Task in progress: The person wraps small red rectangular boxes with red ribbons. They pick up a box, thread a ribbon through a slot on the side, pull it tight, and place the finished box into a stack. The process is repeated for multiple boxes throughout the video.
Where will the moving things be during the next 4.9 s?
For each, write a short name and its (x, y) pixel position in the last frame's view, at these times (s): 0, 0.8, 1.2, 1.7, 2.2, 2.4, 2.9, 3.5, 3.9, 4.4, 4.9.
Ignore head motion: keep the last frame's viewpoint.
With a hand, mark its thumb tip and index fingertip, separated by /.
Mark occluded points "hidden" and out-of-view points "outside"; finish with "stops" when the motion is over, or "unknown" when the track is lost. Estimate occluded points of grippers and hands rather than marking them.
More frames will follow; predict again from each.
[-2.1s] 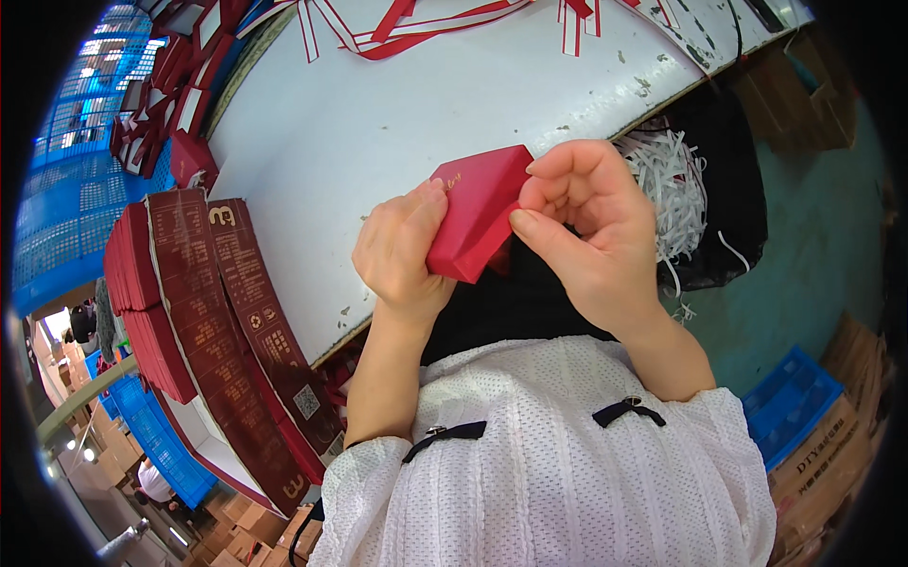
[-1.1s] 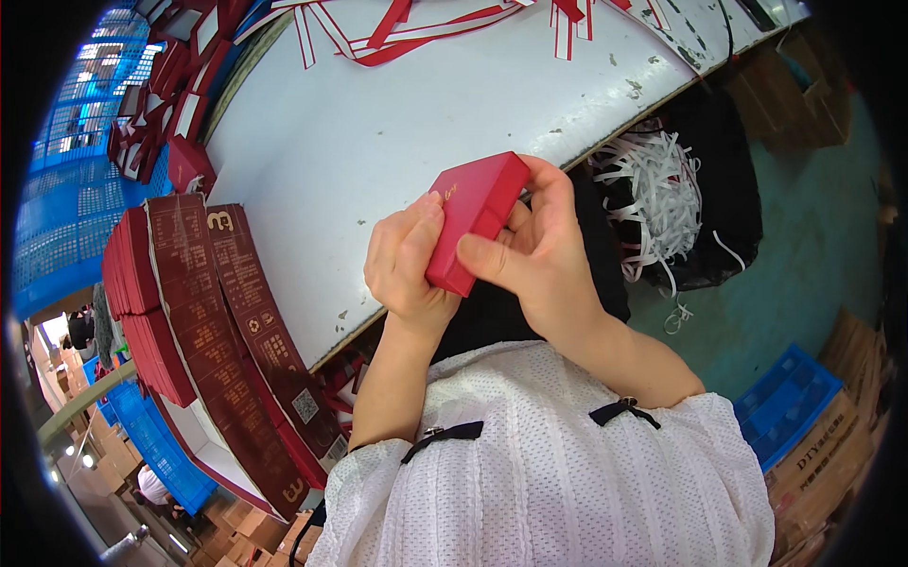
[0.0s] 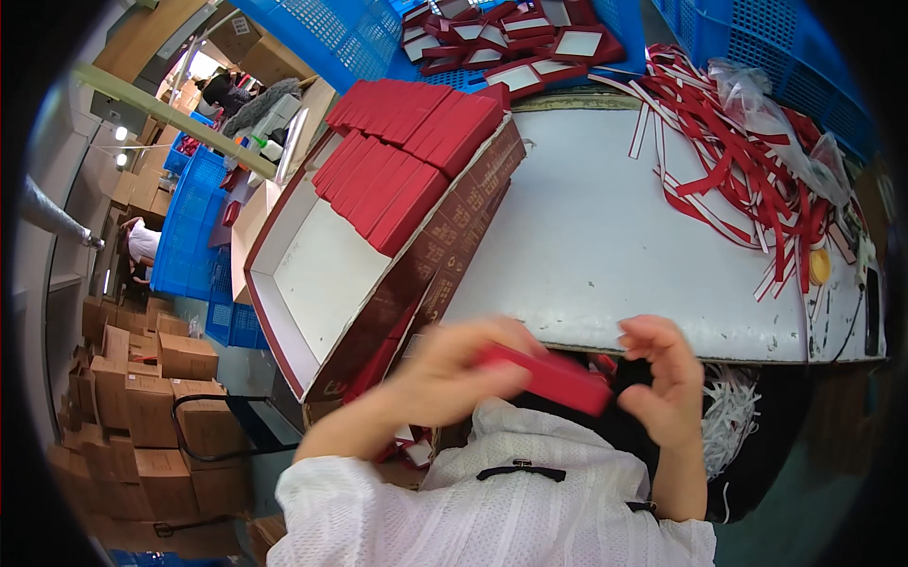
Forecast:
red jewelry box lid: (546, 377) (300, 197) hidden hidden hidden hidden hidden hidden hidden hidden hidden
red jewelry box lid: hidden hidden hidden hidden hidden hidden (431, 145) (450, 117) (460, 104) (564, 170) (564, 170)
red jewelry box lid: (494, 95) (494, 95) (494, 95) (494, 95) (494, 95) (494, 95) (494, 95) (494, 95) (523, 106) (663, 140) (663, 140)
stacked cardboard trays of red lids: (376, 234) (376, 234) (376, 234) (376, 234) (384, 223) (358, 224) (321, 220) stops
red adhesive ribbon strip: hidden (715, 219) (720, 234) (667, 325) (693, 252) (690, 241) (686, 219) (680, 218) (680, 217) (683, 224) (663, 242)
red adhesive ribbon strip: hidden hidden (717, 234) (663, 316) (690, 245) (688, 240) (686, 219) (679, 221) (677, 221) (679, 223) (683, 201)
left hand: (519, 371)/(522, 364) (284, 177)/(308, 171) (370, 177)/(348, 134) (638, 261)/(646, 264) (486, 273)/(476, 241) (450, 278)/(443, 251) (421, 274)/(424, 261) (416, 93)/(387, 110) (487, 94)/(477, 109) (642, 276)/(645, 260) (590, 204)/(603, 215)
right hand: (618, 381)/(634, 331) (677, 296)/(691, 274) (718, 241)/(724, 240) (680, 348)/(679, 346) (698, 256)/(695, 243) (701, 253)/(696, 242) (697, 224)/(695, 217) (688, 229)/(687, 218) (684, 227)/(686, 219) (679, 227)/(689, 228) (691, 215)/(699, 218)

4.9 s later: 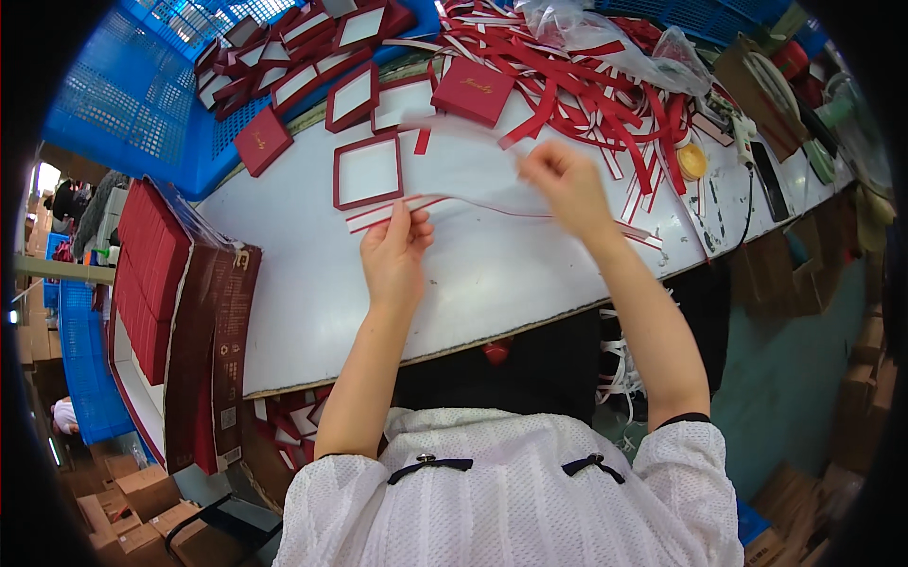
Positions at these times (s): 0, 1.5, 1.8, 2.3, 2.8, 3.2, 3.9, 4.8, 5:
red jewelry box lid: (367, 172) (367, 172) (367, 172) (367, 172) (454, 194) (516, 267) (498, 286) (496, 281) (490, 274)
red adhesive ribbon strip: (497, 210) (530, 315) (450, 317) (582, 333) (609, 325) (615, 269) (530, 332) (532, 325) (531, 316)
red adhesive ribbon strip: (511, 153) (648, 209) stops
left hand: (402, 201)/(421, 205) (457, 317)/(465, 311) (309, 321)/(315, 324) (543, 355)/(550, 330) (370, 209)/(402, 199) (451, 317)/(488, 259) (455, 277)/(494, 268) (511, 301)/(497, 268) (501, 295)/(493, 261)
right hand: (523, 166)/(534, 165) (695, 317)/(690, 309) (719, 337)/(714, 329) (598, 348)/(605, 336) (604, 315)/(602, 312) (583, 275)/(598, 270) (548, 350)/(563, 357) (552, 343)/(568, 350) (553, 331)/(565, 337)

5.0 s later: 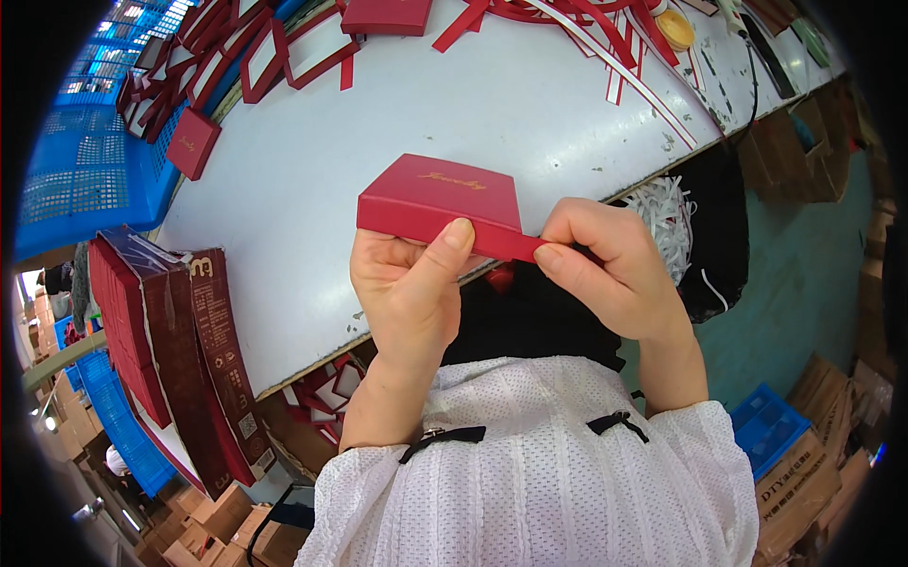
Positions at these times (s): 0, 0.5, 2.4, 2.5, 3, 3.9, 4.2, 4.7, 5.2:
red jewelry box lid: (440, 203) (447, 213) (435, 217) (440, 218) (447, 178) (445, 193) (454, 198) (467, 208) (474, 240)
red adhesive ribbon strip: (508, 244) (499, 230) (486, 242) (480, 242) (498, 199) (484, 218) (484, 216) (535, 252) (527, 262)
left hand: (460, 226)/(441, 184) (357, 240)/(375, 208) (334, 245)/(390, 194) (335, 242)/(387, 198) (409, 171)/(454, 158) (332, 200)/(374, 183) (349, 208)/(379, 191) (412, 195)/(463, 178) (420, 211)/(465, 183)
right hand: (543, 257)/(561, 260) (573, 204)/(563, 176) (540, 193)/(525, 167) (538, 203)/(531, 179) (529, 216)/(521, 189) (577, 183)/(572, 159) (570, 182)/(571, 148) (562, 221)/(579, 159) (560, 195)/(615, 130)

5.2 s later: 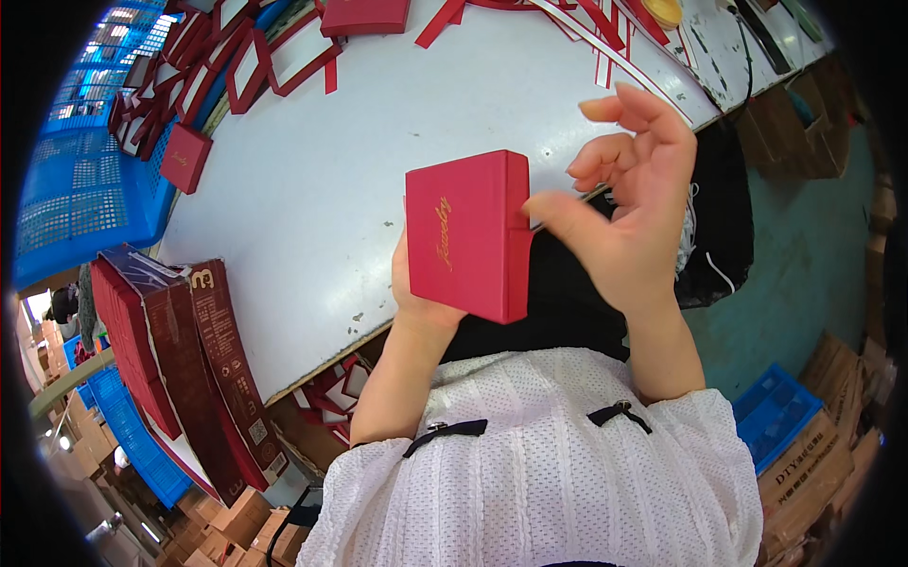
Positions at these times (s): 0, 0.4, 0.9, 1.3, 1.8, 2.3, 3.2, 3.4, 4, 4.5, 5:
red jewelry box lid: (467, 234) (450, 224) (438, 311) (80, 384) (127, 338) hidden hidden hidden hidden hidden hidden
red adhesive ribbon strip: (518, 255) (518, 204) hidden hidden hidden hidden hidden hidden hidden hidden hidden
red adhesive ribbon strip: (623, 64) (623, 64) (623, 64) (623, 64) (623, 64) (597, 41) (546, 198) (556, 195) (523, 192) (391, 249) (591, 249)
left hand: (411, 208)/(454, 178) (360, 226)/(435, 184) (417, 308)/(422, 305) (84, 425)/(81, 402) (117, 349)/(122, 335) (105, 385)/(113, 372) (431, 139)/(443, 149) (482, 180)/(498, 184) (501, 207)/(518, 207) (233, 276)/(233, 268) (509, 187)/(525, 155)
right hand: (549, 184)/(602, 113) (528, 204)/(503, 208) (440, 293)/(444, 287) (444, 245)/(433, 237) (447, 249)/(442, 241) (581, 39)/(593, 24) (626, 264)/(630, 265) (590, 224)/(597, 198) (607, 182)/(608, 178) (737, 190)/(734, 184) (640, 235)/(646, 217)

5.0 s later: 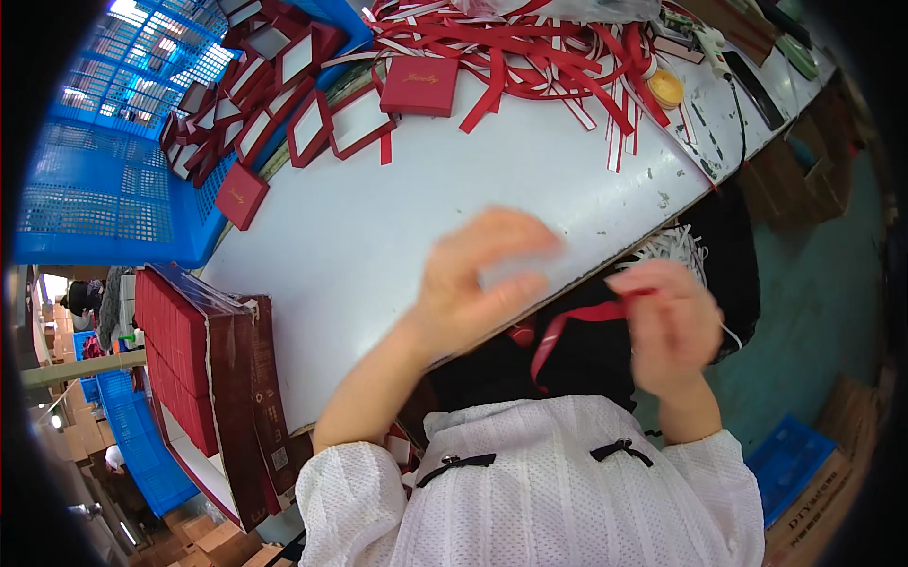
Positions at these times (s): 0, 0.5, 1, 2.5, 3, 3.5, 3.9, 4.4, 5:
red jewelry box lid: (308, 128) (367, 154) (502, 256) (454, 273) (471, 287) (458, 264) (478, 279) (477, 260) (477, 260)
red adhesive ribbon strip: (596, 312) (682, 352) (565, 248) (500, 321) (530, 309) (530, 304) (542, 306) (529, 300) (544, 300)
left hand: (533, 264)/(546, 239) (322, 173)/(342, 163) (443, 358)/(457, 273) (443, 290)/(446, 267) (372, 286)/(409, 277) (386, 274)/(427, 252) (392, 276)/(428, 263) (401, 267)/(440, 250) (395, 270)/(428, 257)
right hand: (632, 299)/(636, 285) (758, 302)/(737, 293) (571, 246)/(577, 232) (541, 323)/(542, 310) (575, 275)/(561, 258) (584, 279)/(574, 260) (567, 277)/(556, 257) (585, 272)/(579, 251) (585, 270)/(580, 249)

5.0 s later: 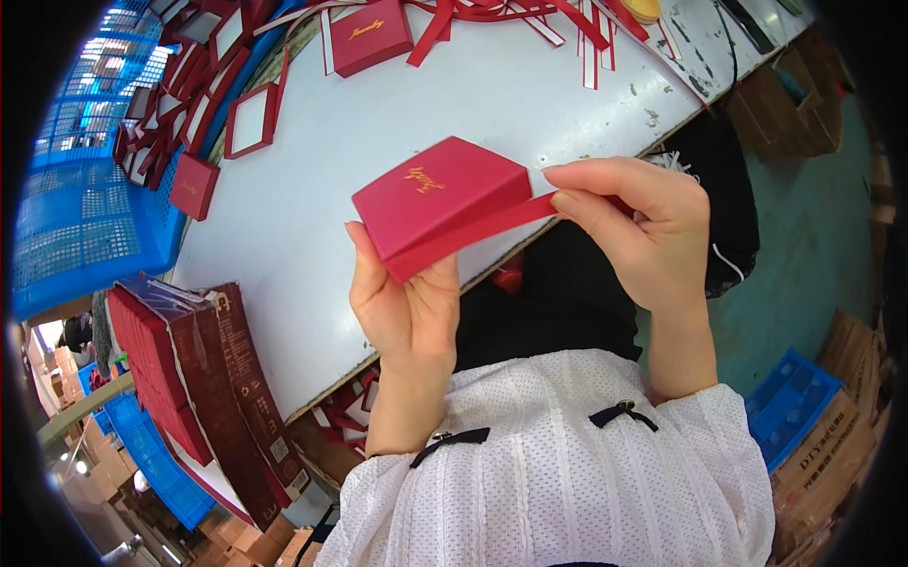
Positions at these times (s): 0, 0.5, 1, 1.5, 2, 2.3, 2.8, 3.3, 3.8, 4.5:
red jewelry box lid: (440, 203) (440, 208) (478, 223) (454, 229) (456, 274) (289, 379) (141, 367) hidden hidden hidden
red adhesive ribbon strip: (480, 232) (522, 208) (526, 249) (492, 224) (471, 290) (307, 418) hidden hidden hidden hidden
red adhesive ribbon strip: hidden hidden hidden hidden hidden (550, 29) (515, 56) (408, 150) (481, 219) (503, 279)
left hand: (345, 229)/(376, 206) (345, 234)/(380, 202) (435, 211)/(478, 184) (378, 224)/(421, 186) (449, 277)/(435, 255) (269, 420)/(265, 410) (134, 386)/(139, 376) (257, 287)/(234, 228) (436, 213)/(462, 212) (482, 208)/(499, 208)
right hand: (569, 198)/(560, 172) (578, 187)/(578, 125) (534, 227)/(559, 164) (501, 246)/(501, 259) (537, 58)/(546, 34) (564, 41)/(575, 39) (561, 85)/(558, 82) (449, 225)/(425, 221) (525, 270)/(511, 273) (584, 174)/(585, 171)

